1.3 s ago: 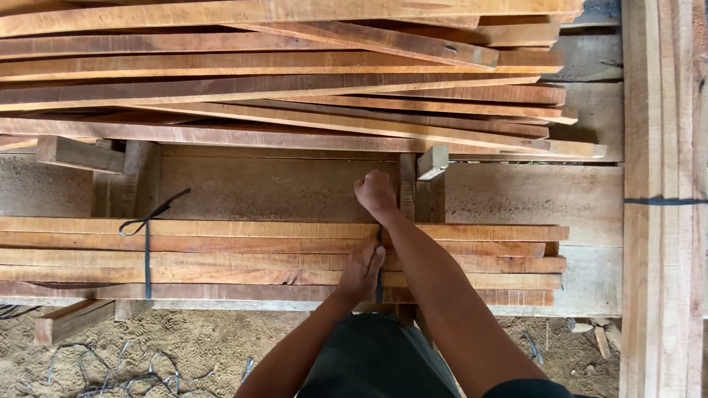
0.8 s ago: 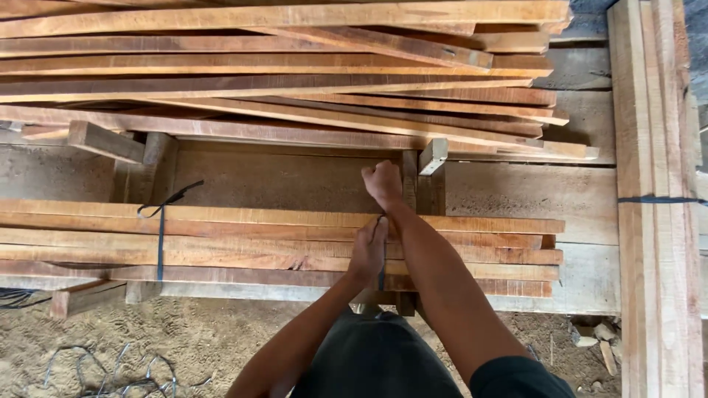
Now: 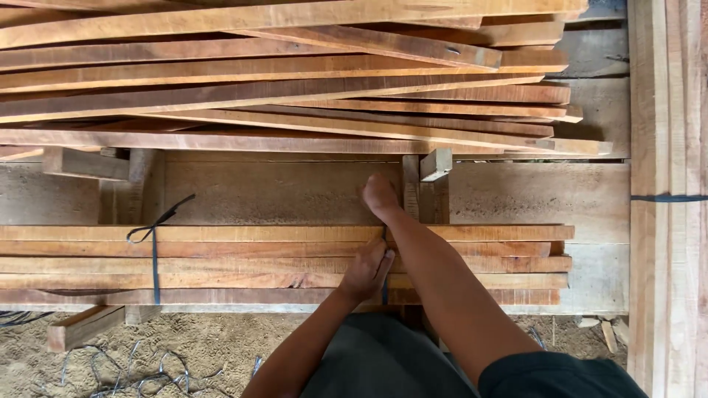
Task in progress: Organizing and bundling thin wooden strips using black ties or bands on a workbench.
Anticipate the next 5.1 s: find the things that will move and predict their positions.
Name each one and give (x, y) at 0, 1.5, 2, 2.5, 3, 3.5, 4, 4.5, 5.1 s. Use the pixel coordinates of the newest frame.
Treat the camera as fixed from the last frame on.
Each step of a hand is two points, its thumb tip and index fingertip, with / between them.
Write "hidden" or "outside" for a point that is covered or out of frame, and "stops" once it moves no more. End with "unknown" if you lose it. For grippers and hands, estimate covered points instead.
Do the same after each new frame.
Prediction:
left hand: (392, 249)/(387, 264) (379, 232)/(380, 252) (378, 189)/(374, 204) (378, 185)/(377, 204) (384, 216)/(377, 228) (380, 205)/(381, 214) (390, 215)/(396, 220) (393, 223)/(392, 213) (390, 217)/(386, 217)
right hand: (359, 187)/(368, 191) (374, 169)/(380, 185) (403, 226)/(402, 218) (393, 248)/(384, 234) (386, 240)/(385, 232) (389, 244)/(385, 234) (419, 238)/(396, 217) (397, 205)/(377, 182) (394, 221)/(392, 211)

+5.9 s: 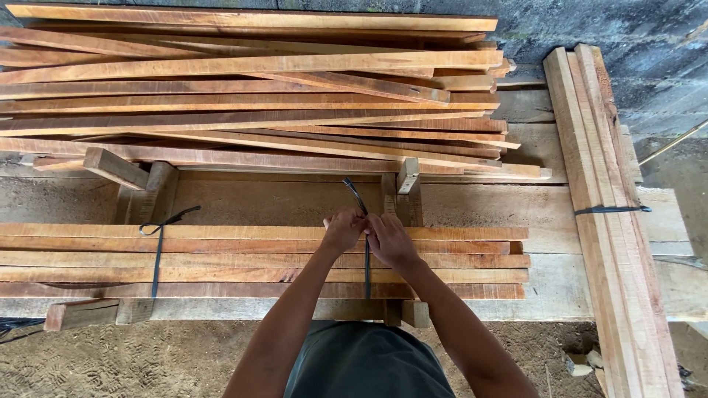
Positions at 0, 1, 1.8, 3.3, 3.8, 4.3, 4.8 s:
left hand: (369, 220)/(363, 222) (365, 226)/(354, 211) (361, 228)/(349, 214) (360, 229)/(353, 224) (365, 230)/(358, 226) (362, 224)/(359, 226) (357, 230)/(354, 228)
right hand: (373, 230)/(367, 218) (372, 228)/(369, 222) (370, 228)/(364, 222) (366, 223)/(364, 223) (363, 222)/(360, 221) (368, 220)/(368, 218) (368, 215)/(369, 213)

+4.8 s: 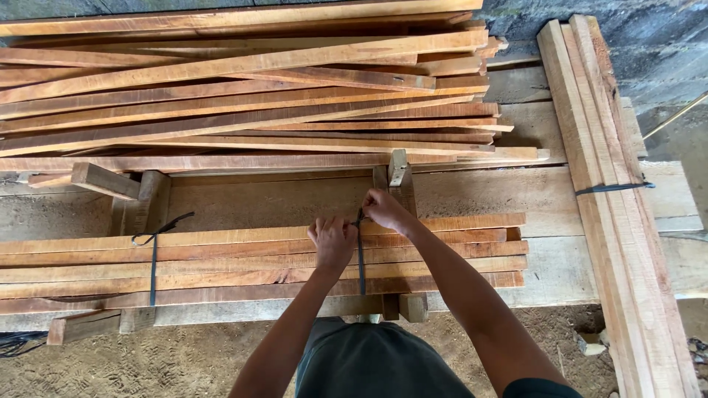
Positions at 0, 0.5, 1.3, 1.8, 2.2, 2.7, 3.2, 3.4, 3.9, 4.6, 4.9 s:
tied bundle of wooden strips: (246, 264) (246, 264) (246, 264) (246, 264) (246, 264) (235, 282) (227, 283) (226, 288) (231, 272) (201, 259) (217, 229)
black plastic tie: (360, 243) (362, 250) (358, 248) (365, 249) (367, 208) stops
left hand: (352, 229)/(349, 227) (367, 232)/(350, 231) (353, 233)/(354, 236) (349, 239)/(350, 238) (318, 257)/(313, 230) (214, 273)/(208, 243) (196, 304)/(185, 266) (176, 292)/(180, 275) (175, 286)/(186, 257) (136, 266)/(170, 230) (132, 232)/(122, 200)
right hand: (364, 213)/(365, 211) (363, 208)/(365, 211) (356, 203)/(358, 205) (358, 196)/(370, 196) (345, 221)/(355, 208) (342, 257)/(360, 230) (345, 306)/(352, 263) (363, 295)/(354, 265) (371, 282)/(363, 244) (344, 265)/(342, 224) (350, 228)/(359, 185)

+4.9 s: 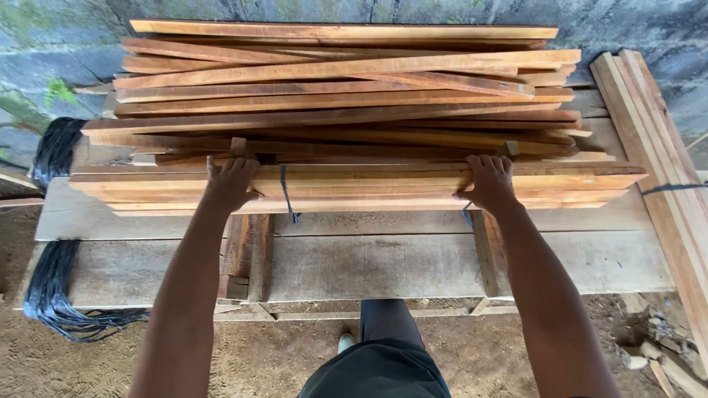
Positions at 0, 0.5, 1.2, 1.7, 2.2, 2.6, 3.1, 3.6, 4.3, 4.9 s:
tied bundle of wooden strips: (356, 187) (358, 186) (359, 182) (356, 183) (357, 183) (363, 182) (365, 184) (366, 182) (378, 182) (377, 181)
left hand: (256, 198)/(253, 168) (260, 200)/(257, 167) (341, 196)/(342, 165) (325, 199)/(324, 167) (323, 195)/(321, 166) (322, 197)/(322, 165) (352, 194)/(350, 166) (402, 197)/(404, 166) (400, 199)/(398, 169) (398, 196)/(395, 167)
right hand: (457, 197)/(468, 158) (453, 199)/(468, 163) (394, 195)/(394, 163) (444, 196)/(450, 166) (443, 195)/(450, 166) (441, 195)/(449, 165) (441, 194)/(448, 168) (453, 193)/(443, 160) (545, 192)/(551, 167) (550, 192)/(554, 166)

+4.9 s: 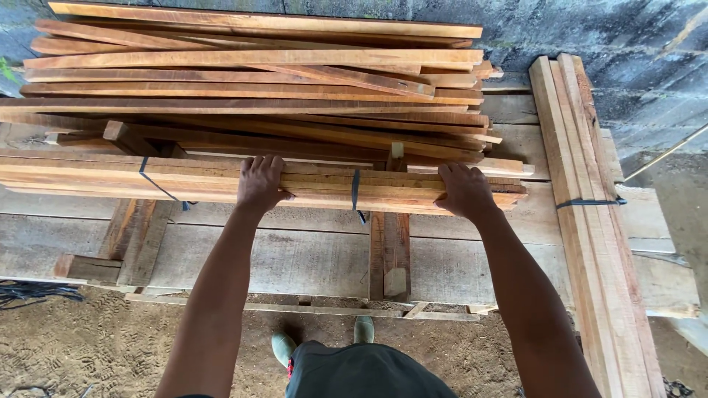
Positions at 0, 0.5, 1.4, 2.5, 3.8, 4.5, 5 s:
tied bundle of wooden strips: (234, 182) (234, 183) (251, 185) (234, 186) (220, 183) (188, 186) (191, 183)
left hand: (285, 198)/(279, 168) (289, 200)/(282, 169) (204, 195)/(202, 160) (184, 198)/(175, 165) (74, 188)/(55, 157) (16, 176)/(16, 161) outside
right hand: (440, 204)/(444, 178) (411, 206)/(425, 180) (313, 200)/(322, 171) (309, 202)/(319, 175) (172, 195)/(180, 162) (152, 192)/(176, 163) (65, 183)/(118, 159)

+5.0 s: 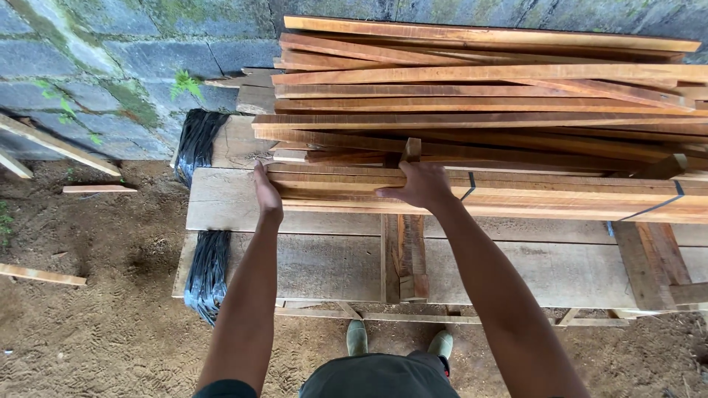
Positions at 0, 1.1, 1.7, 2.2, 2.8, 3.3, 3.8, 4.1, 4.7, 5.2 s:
left hand: (258, 160)/(268, 161) (258, 193)/(266, 194) (261, 181)/(267, 181) (259, 180)/(266, 173) (264, 167)/(269, 162) (367, 176)/(354, 172) (383, 176)/(368, 174) (380, 177)/(372, 175) (475, 207)/(465, 170) (461, 208)/(477, 158)
right hand: (378, 196)/(401, 170) (379, 200)/(398, 169) (377, 199)/(398, 173) (377, 201)/(398, 176) (377, 200)/(397, 177) (377, 201)/(398, 177) (474, 210)/(479, 180) (543, 215)/(553, 183) (576, 211)/(590, 182) (574, 213)/(583, 185)

